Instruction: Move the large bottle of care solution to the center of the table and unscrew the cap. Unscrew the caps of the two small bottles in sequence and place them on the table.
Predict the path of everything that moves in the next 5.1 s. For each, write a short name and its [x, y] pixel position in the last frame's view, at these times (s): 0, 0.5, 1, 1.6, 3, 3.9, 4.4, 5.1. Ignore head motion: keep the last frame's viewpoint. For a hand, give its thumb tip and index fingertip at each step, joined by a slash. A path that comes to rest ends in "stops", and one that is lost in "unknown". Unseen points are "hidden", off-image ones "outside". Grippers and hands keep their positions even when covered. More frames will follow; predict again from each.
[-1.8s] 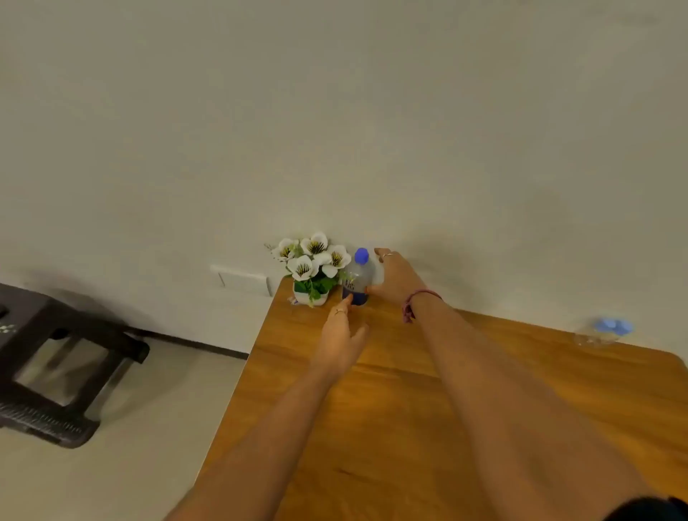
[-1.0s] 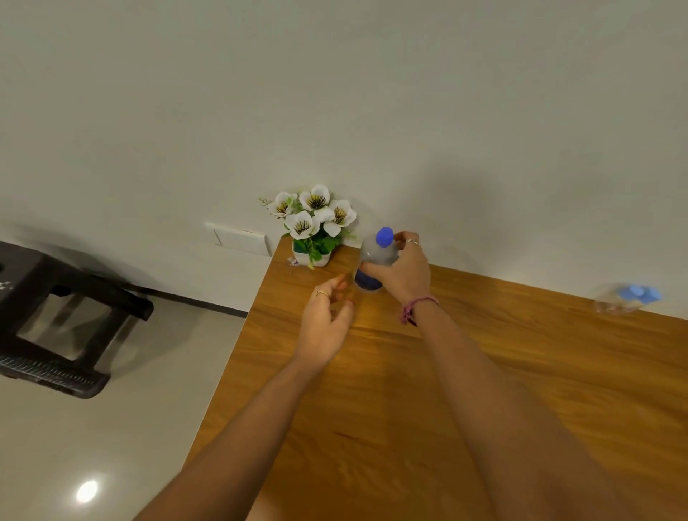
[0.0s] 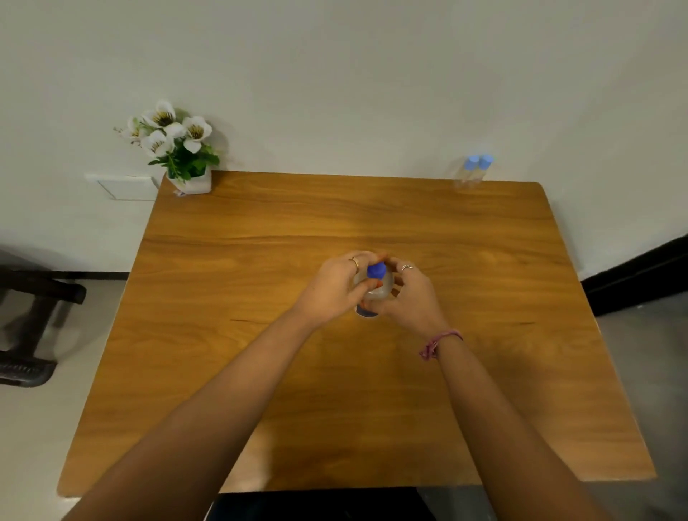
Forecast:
dark blue screw cap: [376, 270] [388, 282] [387, 282] [372, 263] [339, 315] stops
small clear travel bottle: [463, 177] [463, 177] [463, 177] [463, 177] [463, 177] [449, 182] [362, 191] [277, 269]
light blue small cap: [472, 162] [472, 162] [472, 162] [472, 162] [472, 162] [457, 165] [383, 166] [302, 239]
left hand: [376, 281]/[382, 254] [405, 296]/[383, 270] [397, 292]/[389, 267] [385, 277]/[373, 253] [346, 252]/[360, 237] [409, 184]/[417, 175] [374, 198]/[355, 178] [291, 276]/[284, 243]
right hand: [361, 300]/[375, 261] [370, 311]/[386, 272] [370, 314]/[388, 271] [370, 316]/[390, 271] [463, 217]/[468, 197] [450, 166]/[459, 161] [372, 167]/[375, 166] [273, 265]/[283, 210]

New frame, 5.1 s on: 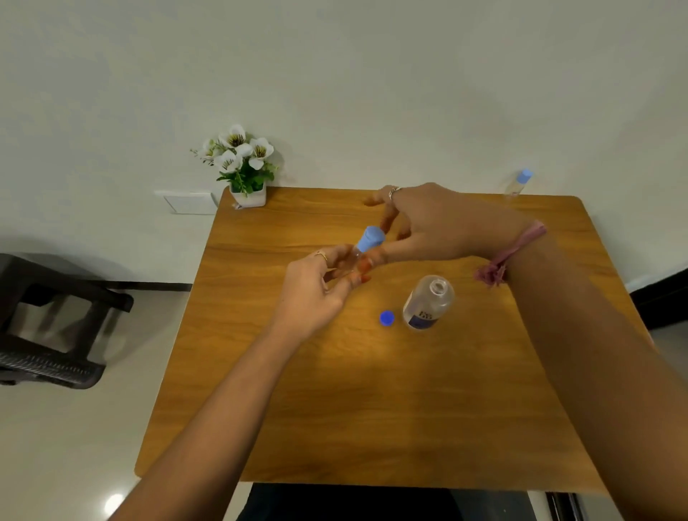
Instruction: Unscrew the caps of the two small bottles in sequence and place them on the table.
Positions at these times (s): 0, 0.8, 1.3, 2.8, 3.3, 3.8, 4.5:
small clear travel bottle: [346, 266] [365, 304] [376, 348] [382, 355] stops
light blue small cap: [371, 238] [396, 278] [406, 353] stops
small clear travel bottle with sticker: [514, 189] [514, 189] [514, 189] [514, 189] [494, 190] [413, 201] [366, 244]
light blue small cap: [523, 176] [523, 176] [523, 176] [523, 176] [503, 173] [433, 176] [386, 215]
left hand: [363, 271]/[354, 242] [373, 323]/[362, 293] [380, 361]/[372, 335] [440, 213]/[442, 195] [442, 210]/[447, 196] [432, 208]/[415, 191] [390, 260]/[387, 236]
right hand: [360, 255]/[359, 211] [387, 290]/[372, 274] [401, 362]/[404, 342] [535, 174]/[549, 167] [499, 176]/[505, 170] [430, 170]/[429, 179] [388, 236]/[367, 187]

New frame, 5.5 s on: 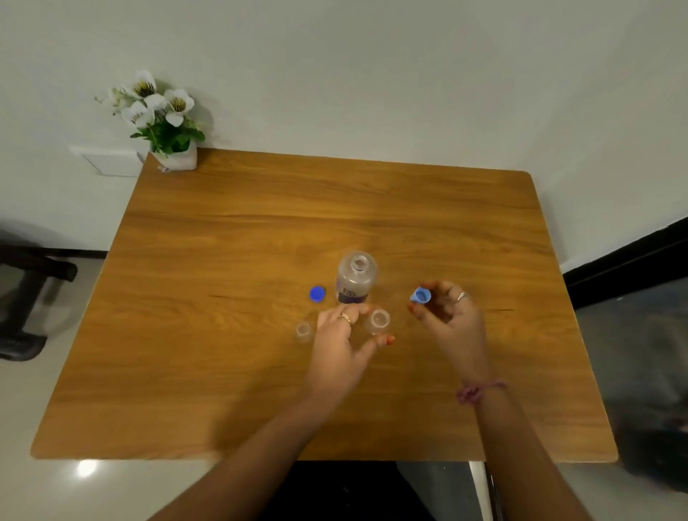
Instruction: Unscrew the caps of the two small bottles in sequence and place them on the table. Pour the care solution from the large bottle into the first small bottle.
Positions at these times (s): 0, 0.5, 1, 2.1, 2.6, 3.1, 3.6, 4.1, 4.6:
large clear bottle with blue label: [356, 278] [356, 278] [356, 278] [362, 240] [328, 21] outside outside outside outside
small clear travel bottle: [304, 332] [304, 332] [304, 332] [287, 237] [220, 19] outside outside outside outside
small clear travel bottle with sticker: [377, 322] [369, 339] [370, 337] [370, 337] [370, 337] [370, 337] hidden hidden hidden
light blue small cap: [420, 295] [400, 335] [398, 339] [398, 339] [398, 339] [398, 339] hidden hidden hidden
left hand: [393, 336]/[377, 306] [374, 342]/[362, 323] [366, 356]/[357, 323] [302, 253]/[285, 223] [237, 46]/[205, 3] outside outside outside outside
right hand: [409, 308]/[420, 286] [394, 342]/[397, 321] [416, 352]/[409, 317] [343, 254]/[373, 208] [292, 66]/outside outside outside outside outside

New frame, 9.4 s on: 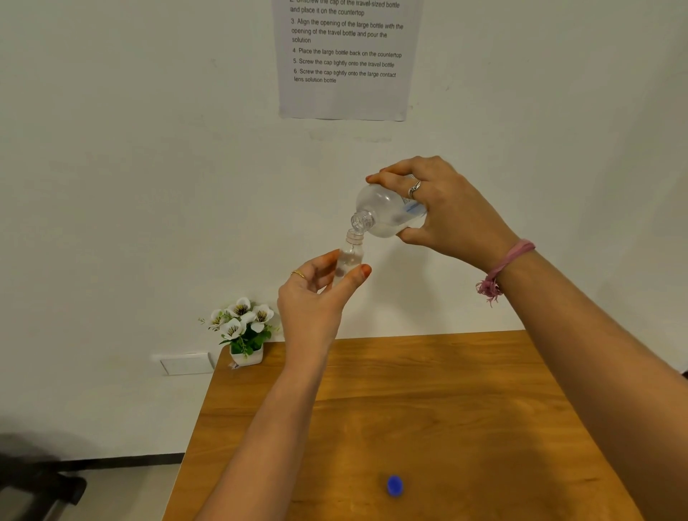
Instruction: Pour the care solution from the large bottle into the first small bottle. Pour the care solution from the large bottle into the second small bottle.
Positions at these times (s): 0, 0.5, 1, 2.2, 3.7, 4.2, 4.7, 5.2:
large clear bottle with blue label: [387, 209] [389, 210] [390, 212] [397, 216] [455, 450] [455, 459] [454, 459] [462, 423]
small clear travel bottle: [350, 255] [353, 257] [353, 257] [358, 259] outside stops
small clear travel bottle with sticker: hidden hidden hidden outside outside outside outside [467, 465]
left hand: [366, 267]/[342, 250] [369, 268]/[345, 251] [369, 269]/[345, 252] [374, 271]/[347, 254] outside outside/[364, 502] outside/[442, 497] [482, 475]/[457, 454]
right hand: [399, 228]/[374, 177] [402, 228]/[376, 178] [399, 229]/[376, 179] [401, 240]/[384, 185] [450, 472]/[452, 422] [456, 483]/[452, 431] [456, 486]/[451, 436] [460, 448]/[456, 403]

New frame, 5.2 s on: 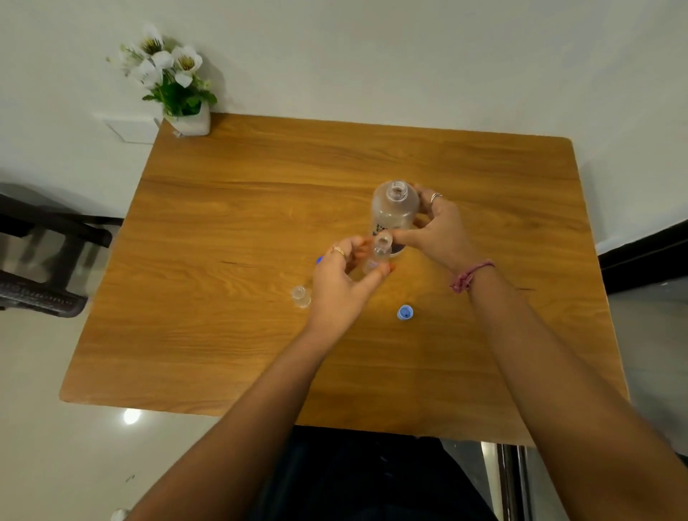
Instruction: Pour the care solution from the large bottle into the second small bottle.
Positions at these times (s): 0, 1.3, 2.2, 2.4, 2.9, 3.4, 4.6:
large clear bottle with blue label: [394, 215] outside outside outside outside outside outside
small clear travel bottle with sticker: [378, 252] outside outside outside outside outside outside
left hand: [391, 263]/[374, 241] outside outside outside outside outside outside
right hand: [381, 237]/[397, 194] outside outside outside outside outside outside

